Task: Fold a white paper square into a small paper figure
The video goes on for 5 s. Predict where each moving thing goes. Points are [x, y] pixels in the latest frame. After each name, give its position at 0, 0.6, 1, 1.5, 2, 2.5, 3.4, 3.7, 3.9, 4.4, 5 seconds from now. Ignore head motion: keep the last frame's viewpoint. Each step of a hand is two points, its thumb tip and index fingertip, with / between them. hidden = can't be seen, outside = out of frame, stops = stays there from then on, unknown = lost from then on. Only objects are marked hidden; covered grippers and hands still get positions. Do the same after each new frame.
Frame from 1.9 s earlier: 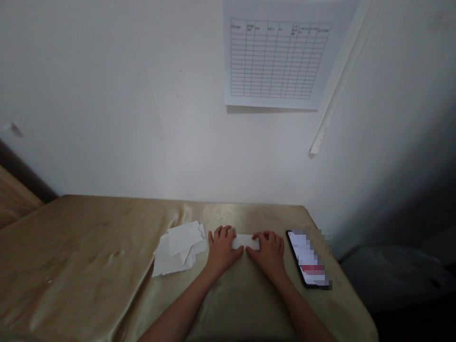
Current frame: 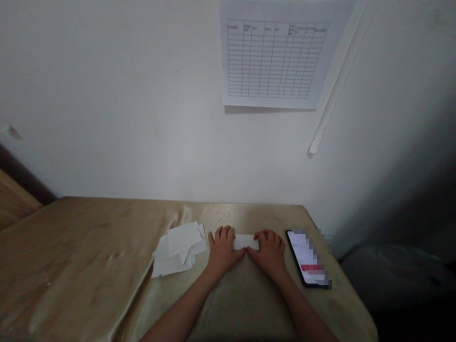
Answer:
left hand: [244, 250]/[236, 236] [234, 248]/[234, 238] [226, 250]/[233, 239] [234, 253]/[236, 238] [237, 247]/[240, 241] [239, 251]/[240, 243] [242, 253]/[240, 241] stops
right hand: [250, 248]/[256, 239] [259, 249]/[256, 237] [264, 250]/[256, 235] [260, 252]/[257, 236] [257, 250]/[254, 240] [256, 248]/[250, 248] [253, 239]/[252, 241] stops

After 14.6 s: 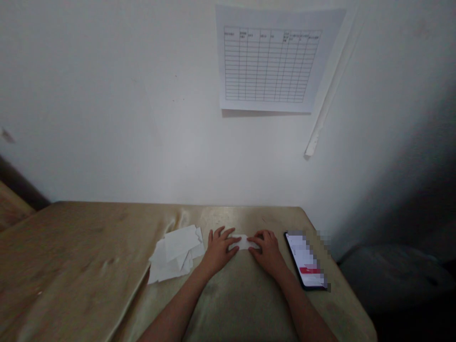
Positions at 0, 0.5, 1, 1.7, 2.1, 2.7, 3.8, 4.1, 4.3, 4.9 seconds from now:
right hand: [252, 248]/[248, 239] [256, 240]/[253, 237] [257, 242]/[247, 234] [246, 257]/[244, 243] [247, 250]/[244, 245] [249, 244]/[246, 245] [249, 240]/[249, 242] stops

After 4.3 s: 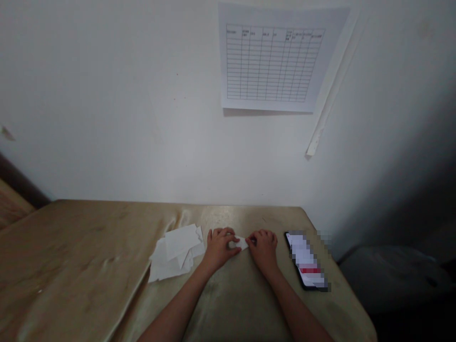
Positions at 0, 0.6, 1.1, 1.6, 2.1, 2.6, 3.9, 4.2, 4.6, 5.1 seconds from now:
right hand: [249, 239]/[250, 241] [249, 239]/[250, 241] [249, 238]/[250, 241] [245, 244]/[250, 239] [252, 243]/[253, 237] [258, 240]/[255, 236] [255, 240]/[255, 238] [250, 244]/[248, 238] stops

